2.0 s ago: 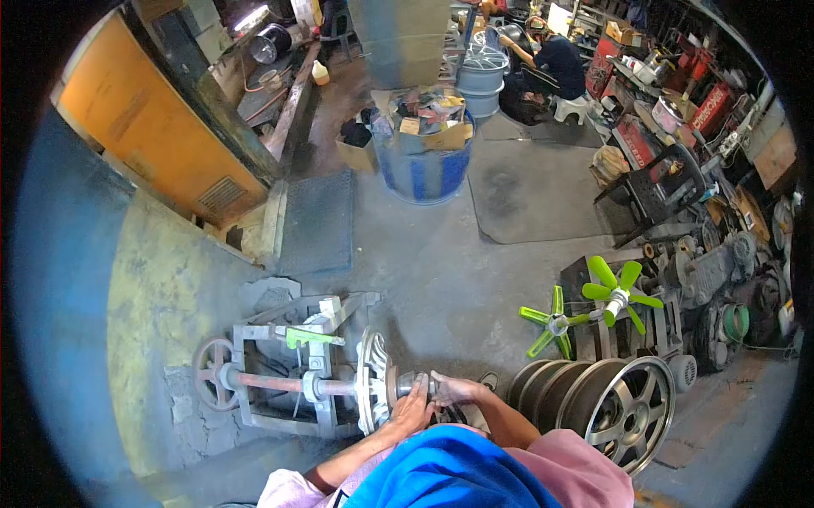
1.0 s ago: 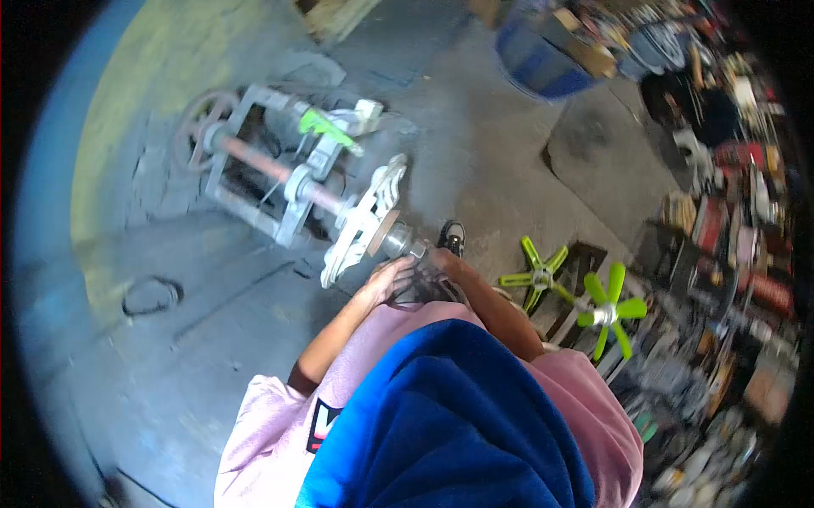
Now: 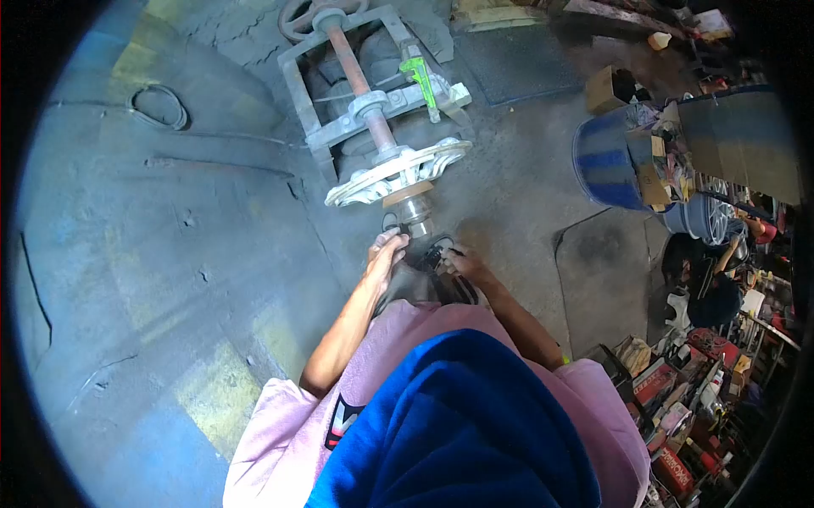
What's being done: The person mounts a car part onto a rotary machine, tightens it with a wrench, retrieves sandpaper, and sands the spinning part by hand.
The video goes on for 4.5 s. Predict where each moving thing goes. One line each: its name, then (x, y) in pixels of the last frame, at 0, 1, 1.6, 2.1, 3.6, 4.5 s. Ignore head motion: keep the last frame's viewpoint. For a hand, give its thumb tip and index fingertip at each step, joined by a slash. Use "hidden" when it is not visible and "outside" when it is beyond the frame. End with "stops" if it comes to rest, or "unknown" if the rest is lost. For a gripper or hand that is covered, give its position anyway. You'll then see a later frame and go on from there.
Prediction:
silver spoked wheel center disc: (398, 173) (398, 173) (398, 173) (398, 173) (412, 172) (419, 169)
left hand: (406, 236)/(402, 229) (412, 238)/(407, 233) (422, 232)/(412, 228) (419, 234)/(408, 229) (413, 173)/(395, 184) (411, 169)/(401, 179)
right hand: (440, 256)/(441, 256) (458, 259)/(460, 264) (432, 258)/(442, 241) (440, 263)/(448, 252) (415, 227)/(439, 213) (411, 234)/(421, 231)

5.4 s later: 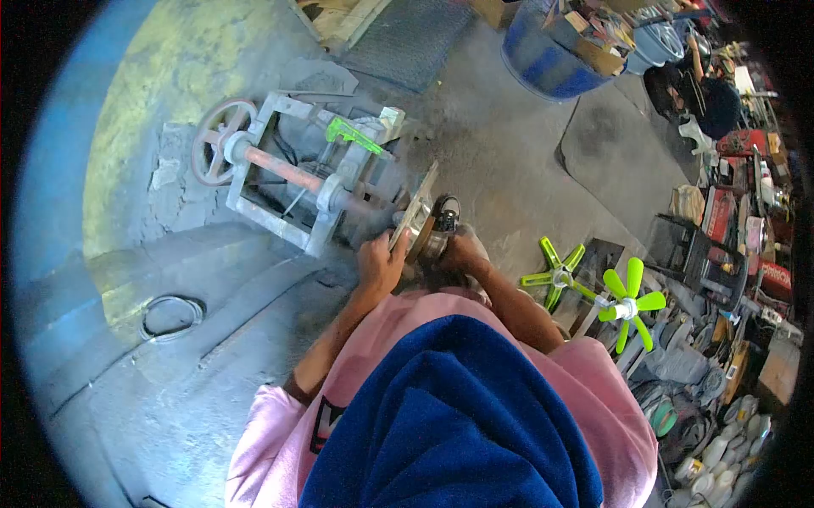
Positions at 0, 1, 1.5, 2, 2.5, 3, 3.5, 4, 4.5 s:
silver spoked wheel center disc: (417, 216) (418, 215) (406, 231) (390, 223) (399, 234) (396, 227) (390, 220) (394, 228) (397, 232)
steel spindle nut: (445, 249) (449, 256) (449, 256) (449, 256) (450, 260) (463, 274) (458, 266) (454, 259) (450, 253)
green pipe wrench: (356, 137) (357, 109) (534, 209) (437, 286) (431, 288) (449, 303) (475, 272) (497, 224) (462, 246)
left hand: (408, 233)/(395, 247) (404, 245)/(394, 252) (428, 197)/(413, 221) (438, 160)/(438, 174) (441, 170)/(432, 195) (442, 162)/(440, 179) (440, 161)/(438, 174) (443, 167)/(437, 178) (449, 168)/(433, 167)
right hand: (438, 264)/(440, 248) (368, 117)/(384, 110) (516, 219)/(521, 236) (422, 304)/(417, 309) (411, 306)/(405, 313) (424, 327)/(438, 314) (481, 249)/(472, 261) (506, 201)/(491, 218) (500, 174)/(490, 189)

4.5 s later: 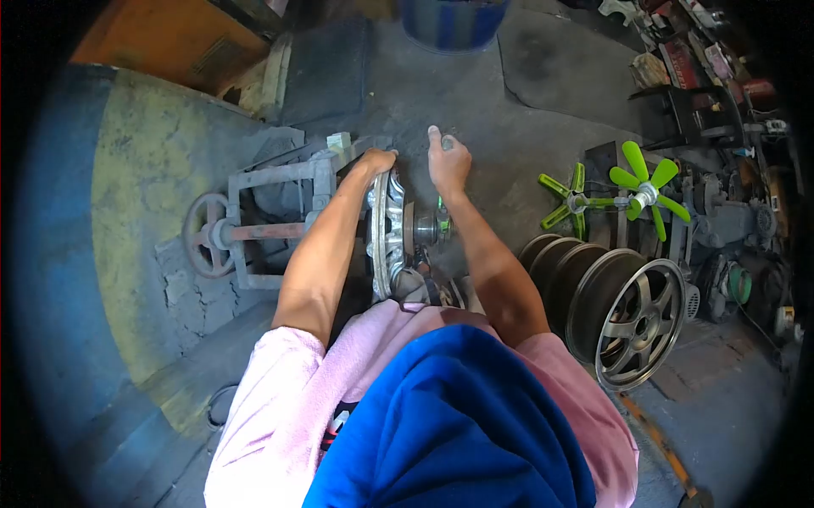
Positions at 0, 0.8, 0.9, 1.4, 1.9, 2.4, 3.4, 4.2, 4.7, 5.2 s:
green pipe wrench: (443, 210) (442, 195) (441, 194) (521, 210) (584, 124) (474, 22) (335, 95) outside outside outside
left hand: (396, 152)/(386, 160) (392, 166)/(388, 170) (387, 165)/(384, 166) (379, 182)/(373, 181) (347, 215)/(351, 239) (449, 69)/(443, 83) (361, 94)/(356, 88) outside outside (315, 123)/(313, 138)
right hand: (437, 129)/(439, 147) (440, 127)/(439, 145) (434, 124)/(435, 142) (475, 151)/(486, 169) (531, 73)/(545, 88) (452, 24)/(460, 30) (455, 24)/(429, 26) (398, 120)/(389, 120) (413, 101)/(411, 99) (420, 63)/(418, 64)

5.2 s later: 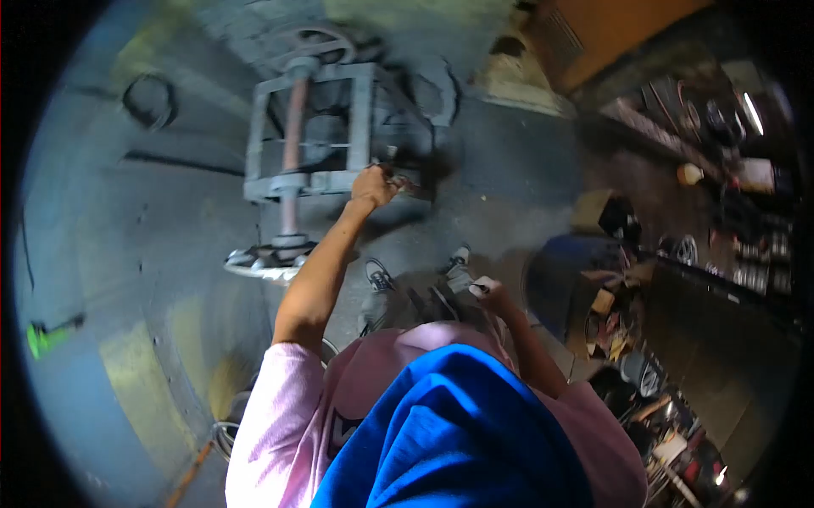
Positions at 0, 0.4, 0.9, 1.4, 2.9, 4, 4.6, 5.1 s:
reddish sandpaper piece: hidden hidden hidden (603, 328) (452, 354) (278, 280) (274, 281) (279, 288)
left hand: (403, 180)/(387, 176) (411, 185)/(396, 178) (418, 182)/(405, 169) (548, 260)/(542, 257) (434, 358)/(432, 340) (305, 294)/(283, 282) (293, 291)/(281, 284) (302, 294)/(277, 290)
right hand: (470, 289)/(472, 284) (553, 359)/(554, 363) (606, 326)/(609, 330) (599, 341)/(597, 345) (477, 355)/(454, 348) (303, 278)/(290, 279) stops

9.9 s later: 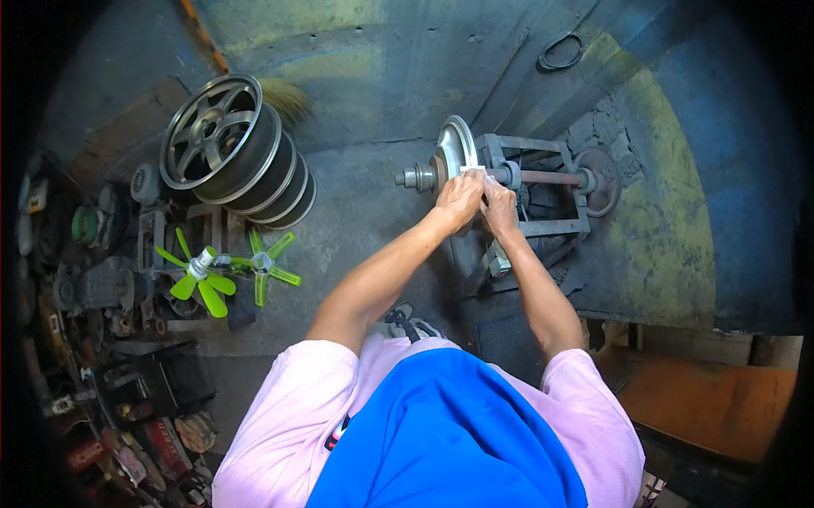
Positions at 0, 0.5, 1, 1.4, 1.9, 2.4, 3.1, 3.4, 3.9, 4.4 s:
reddish sandpaper piece: (473, 170) (472, 184) (469, 186) (464, 184) (463, 187) (463, 194) (455, 197) (458, 189) (463, 198) (408, 194)
left hand: (475, 189)/(478, 178) (477, 197)/(470, 181) (476, 198)/(469, 182) (468, 196)/(461, 183) (468, 195)/(463, 185) (468, 204)/(463, 190) (454, 209)/(454, 189) (459, 200)/(458, 182) (439, 205)/(442, 202) (401, 187)/(400, 182)
right hand: (478, 190)/(478, 182) (485, 194)/(479, 189) (485, 194)/(479, 190) (473, 189)/(471, 189) (467, 193)/(470, 193) (474, 201)/(473, 197) (465, 201)/(468, 198) (467, 198)/(464, 192) (467, 195)/(464, 193) (425, 195)/(427, 190)

